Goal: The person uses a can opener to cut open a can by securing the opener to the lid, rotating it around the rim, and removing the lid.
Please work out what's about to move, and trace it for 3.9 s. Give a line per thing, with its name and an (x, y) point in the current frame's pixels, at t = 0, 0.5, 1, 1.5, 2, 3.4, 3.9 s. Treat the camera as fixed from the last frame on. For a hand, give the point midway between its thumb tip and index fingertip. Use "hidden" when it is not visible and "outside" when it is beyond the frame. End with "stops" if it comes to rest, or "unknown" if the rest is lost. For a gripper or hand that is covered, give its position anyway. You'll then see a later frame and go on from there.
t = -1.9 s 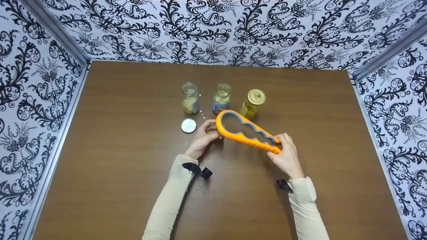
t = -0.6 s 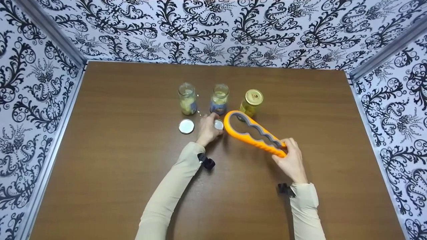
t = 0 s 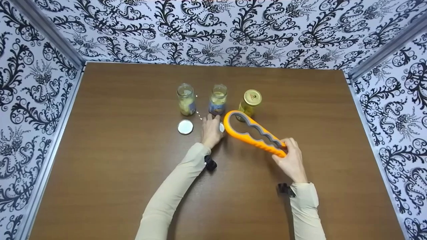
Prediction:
orange and grey jar opener: (254, 134) (255, 134) (269, 131) (286, 126) (292, 126) (289, 127) (286, 123)
glass jar with yellow contents: (249, 106) (249, 106) (249, 106) (249, 106) (248, 105) (247, 109) (250, 119)
gold lid with white underside: (252, 97) (252, 97) (252, 97) (252, 97) (252, 97) (249, 103) (254, 113)
left hand: (223, 128) (225, 127) (234, 124) (241, 118) (248, 110) (250, 117) (252, 127)
right hand: (278, 152) (279, 152) (292, 151) (304, 150) (309, 151) (307, 151) (307, 146)

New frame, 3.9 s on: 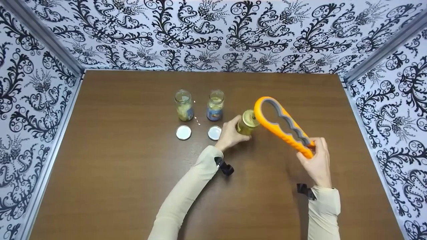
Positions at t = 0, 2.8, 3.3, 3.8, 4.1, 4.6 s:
orange and grey jar opener: (283, 127) (263, 144) (273, 121) (281, 114) (285, 114) (289, 117)
glass jar with yellow contents: (248, 123) hidden (249, 139) (249, 128) (247, 120) (243, 109)
gold lid with white underside: (251, 118) (265, 142) (273, 120) (281, 114) (285, 114) (290, 116)
right hand: (304, 150) (288, 139) (298, 133) (305, 132) (307, 135) (310, 139)

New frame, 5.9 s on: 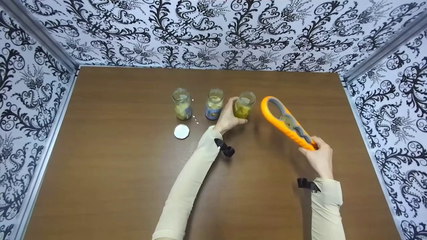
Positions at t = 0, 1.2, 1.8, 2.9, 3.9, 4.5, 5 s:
orange and grey jar opener: (288, 123) (272, 132) (249, 141) (243, 142) (255, 139) (261, 139) (262, 140)
gold lid with white underside: (288, 123) (272, 132) (249, 142) (241, 143) (240, 134) stops
left hand: (244, 113) (237, 134) (240, 140) (238, 143) (243, 134) (245, 134) (245, 132)
right hand: (304, 147) (291, 152) (271, 153) (268, 153) (279, 153) (281, 155) (284, 156)

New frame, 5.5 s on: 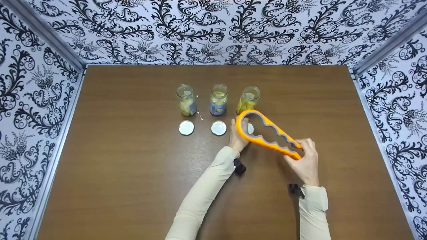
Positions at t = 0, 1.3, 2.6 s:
orange and grey jar opener: (268, 135) (278, 136) hidden
left hand: (248, 122) (229, 129) unknown
right hand: (289, 150) (300, 152) unknown

